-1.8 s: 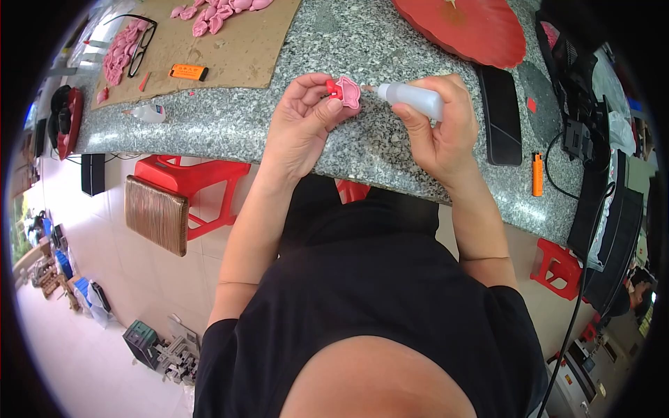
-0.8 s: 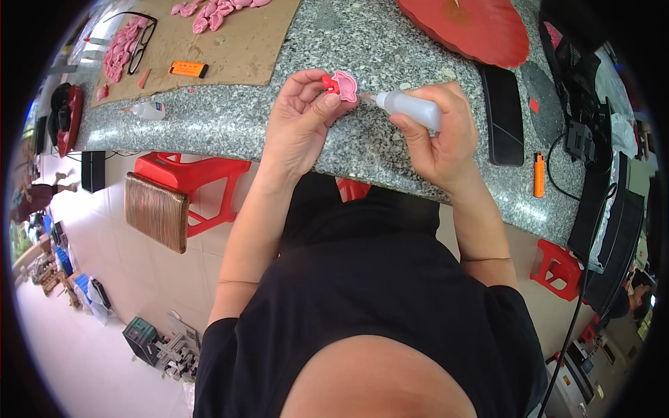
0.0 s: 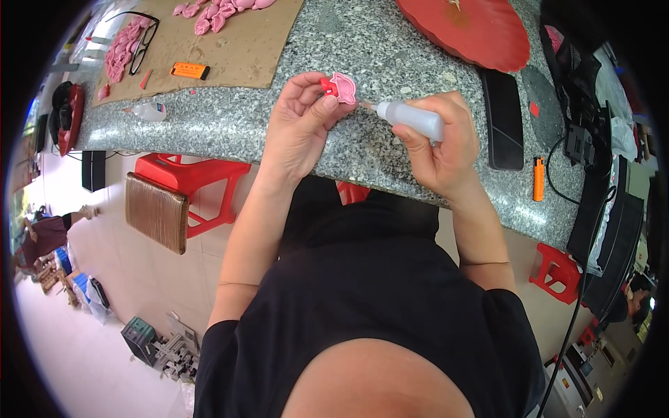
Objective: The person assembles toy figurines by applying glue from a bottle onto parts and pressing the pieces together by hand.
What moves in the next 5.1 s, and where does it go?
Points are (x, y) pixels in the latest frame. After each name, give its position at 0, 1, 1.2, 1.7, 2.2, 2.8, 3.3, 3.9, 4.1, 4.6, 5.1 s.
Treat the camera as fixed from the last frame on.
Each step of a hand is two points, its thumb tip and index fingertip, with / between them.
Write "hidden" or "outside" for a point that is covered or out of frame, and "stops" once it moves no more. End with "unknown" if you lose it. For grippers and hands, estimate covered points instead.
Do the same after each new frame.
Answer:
translucent white glue bottle: (412, 118) (412, 107) (411, 105) (448, 65) (416, 58) stops
pink toy body half with red feet: (341, 89) hidden hidden (337, 85) (292, 83) (249, 112) (262, 102) (298, 98) (295, 102) (300, 120) (298, 122)
rounded pink toy shell half: hidden hidden hidden hidden hidden (237, 10) (268, 18) (344, 74) (329, 74) (300, 109) (299, 115)
right hand: (388, 127)/(415, 101) (391, 114)/(419, 86) (389, 114)/(417, 84) (444, 73)/(451, 56) (408, 63)/(427, 41) (240, 19)/(231, 9) (271, 5)/(265, 11) (349, 74)/(336, 65) (332, 80)/(323, 66) (306, 119)/(294, 95) (305, 127)/(292, 99)

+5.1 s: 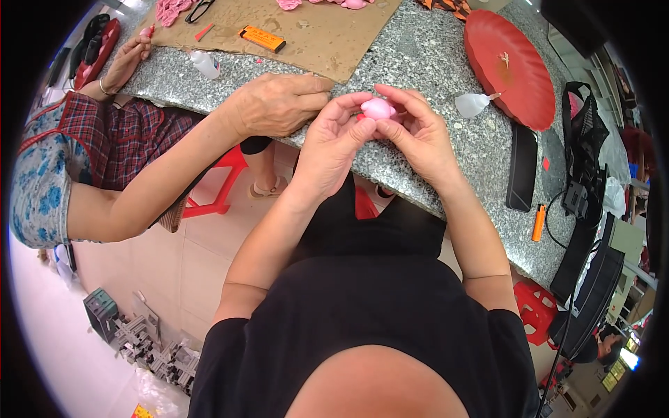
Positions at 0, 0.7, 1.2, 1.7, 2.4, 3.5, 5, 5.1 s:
pink toy body half with red feet: (374, 114) (367, 116) (323, 138) (345, 138) (390, 108) (414, 148) (414, 125) (412, 128)
rounded pink toy shell half: (378, 108) (366, 110) (326, 133) (344, 132) (390, 97) (415, 145) (417, 130) (416, 131)
left hand: (368, 117)/(372, 98) (360, 116)/(351, 94) (315, 141)/(309, 109) (331, 136)/(330, 108) (370, 91)/(384, 81) (408, 156)/(418, 127) (403, 109)/(410, 116) (404, 114)/(408, 121)
right hand: (378, 120)/(375, 92) (384, 96)/(375, 86) (324, 62)/(327, 65) (383, 35)/(382, 37) (429, 90)/(415, 83) (416, 160)/(422, 131) (434, 121)/(418, 130) (429, 126)/(413, 130)

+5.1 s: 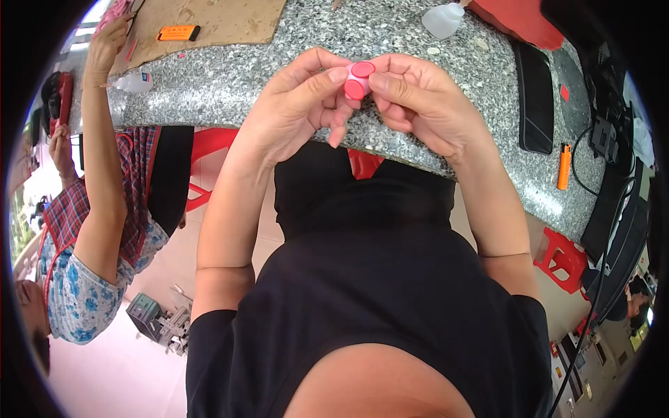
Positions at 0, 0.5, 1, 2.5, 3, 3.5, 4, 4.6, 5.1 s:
pink toy body half with red feet: (358, 79) (359, 79) (364, 89) (360, 93) (361, 88) (356, 75) (372, 74) (378, 61) (374, 80)
rounded pink toy shell half: (365, 83) (363, 63) (361, 79) (358, 82) (357, 78) (364, 70) (372, 70) (379, 56) (374, 75)
left hand: (339, 67)/(352, 71) (342, 67)/(348, 65) (339, 81)/(347, 70) (350, 87)/(357, 72) (353, 89)/(356, 70) (369, 91)/(355, 58) (369, 89)/(360, 57) (372, 83)/(357, 47) (376, 100)/(352, 82)
right hand: (378, 73)/(362, 81) (367, 74)/(358, 80) (377, 69)/(353, 63) (376, 80)/(360, 74) (375, 80)/(358, 72) (387, 65)/(362, 51) (386, 69)/(372, 51) (388, 61)/(384, 38) (379, 82)/(398, 76)

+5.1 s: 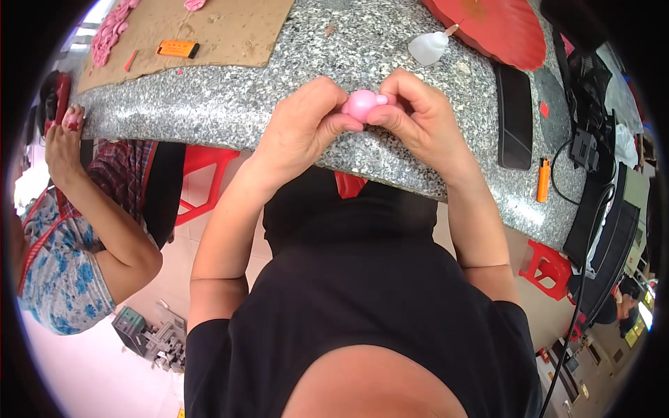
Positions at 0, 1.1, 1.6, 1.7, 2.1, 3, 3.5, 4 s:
pink toy body half with red feet: (362, 109) (363, 110) (363, 109) (366, 106) (360, 83) (355, 86) (345, 81) (346, 83)
rounded pink toy shell half: (362, 103) (365, 102) (365, 101) (367, 98) (361, 73) (355, 93) (335, 86) (337, 85)
left hand: (362, 128)/(342, 109) (352, 89)/(338, 106) (352, 87)/(341, 103) (352, 86)/(342, 102) (339, 70)/(357, 70) (366, 99)/(351, 92) (349, 93)/(335, 70) (350, 101)/(339, 73)
right hand: (366, 111)/(384, 104) (384, 81)/(374, 105) (383, 80)/(372, 105) (385, 77)/(372, 105) (376, 54)/(379, 94) (367, 90)/(361, 80) (363, 89)/(350, 72) (353, 94)/(347, 72)

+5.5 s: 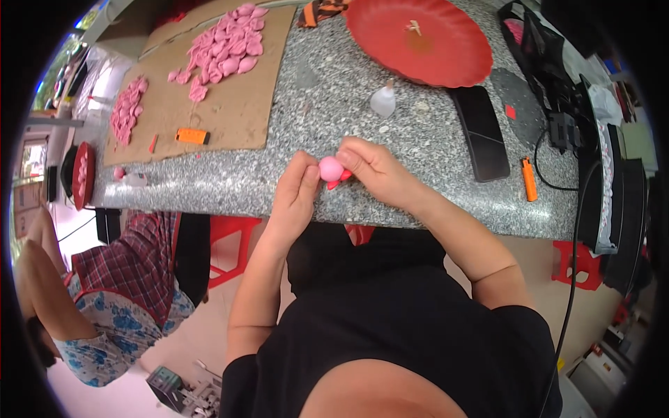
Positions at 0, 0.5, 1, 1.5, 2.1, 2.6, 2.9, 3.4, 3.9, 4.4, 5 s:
pink toy body half with red feet: (334, 175) (342, 172) (328, 151) (326, 151) (335, 167) (339, 150) (337, 154) (335, 156) (339, 151) (340, 155) (436, 50)
rounded pink toy shell half: (330, 168) (337, 166) (330, 158) (329, 160) (338, 173) (332, 151) (334, 143) (339, 144) (337, 146) (339, 151) (435, 46)
left hand: (316, 165)/(317, 176) (322, 164)/(322, 174) (309, 146)/(325, 143) (333, 160)/(324, 153) (345, 181)/(331, 174) (328, 156)/(323, 152) (328, 150)/(322, 150) (327, 152)/(322, 152) (338, 165)/(328, 133) (336, 166)/(330, 142) (320, 155)/(314, 137)
right hand: (339, 153)/(345, 165) (343, 152)/(350, 166) (338, 139)/(343, 159) (338, 149)/(345, 160) (340, 166)/(338, 163) (347, 145)/(337, 143) (347, 146)/(335, 142) (347, 151)/(334, 142) (347, 153)/(336, 133) (343, 161)/(335, 139) (437, 46)/(445, 38)

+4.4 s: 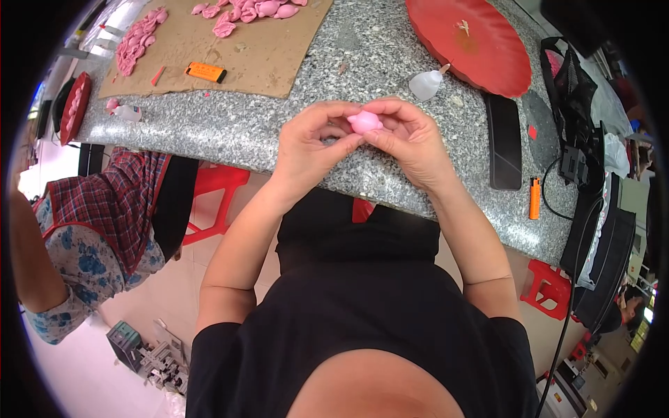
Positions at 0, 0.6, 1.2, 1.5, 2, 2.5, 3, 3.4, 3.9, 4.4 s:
translucent white glue bottle: (425, 84) (425, 84) (425, 84) (425, 84) (425, 84) (422, 82) (428, 86) (425, 90) (407, 110) (382, 141)
pink toy body half with red feet: (365, 125) (482, 53) (446, 54) stops
rounded pink toy shell half: (365, 121) (483, 49) (451, 52) stops
left hand: (358, 136)/(358, 109) (343, 121)/(341, 102) (334, 105)/(334, 96) (345, 69)/(329, 68) (356, 28)/(359, 37) (351, 44)/(352, 41) (373, 85)/(375, 77) (382, 82)/(379, 69) (399, 87)/(404, 85) (383, 105)/(395, 113)
right hand: (370, 132)/(365, 107) (485, 50)/(492, 45) (484, 63)/(486, 57) (473, 73)/(472, 69) (454, 85)/(452, 77) (411, 93)/(422, 73) (424, 90)/(424, 73) (422, 93)/(418, 76) (425, 90)/(414, 84) (418, 84)/(397, 94)

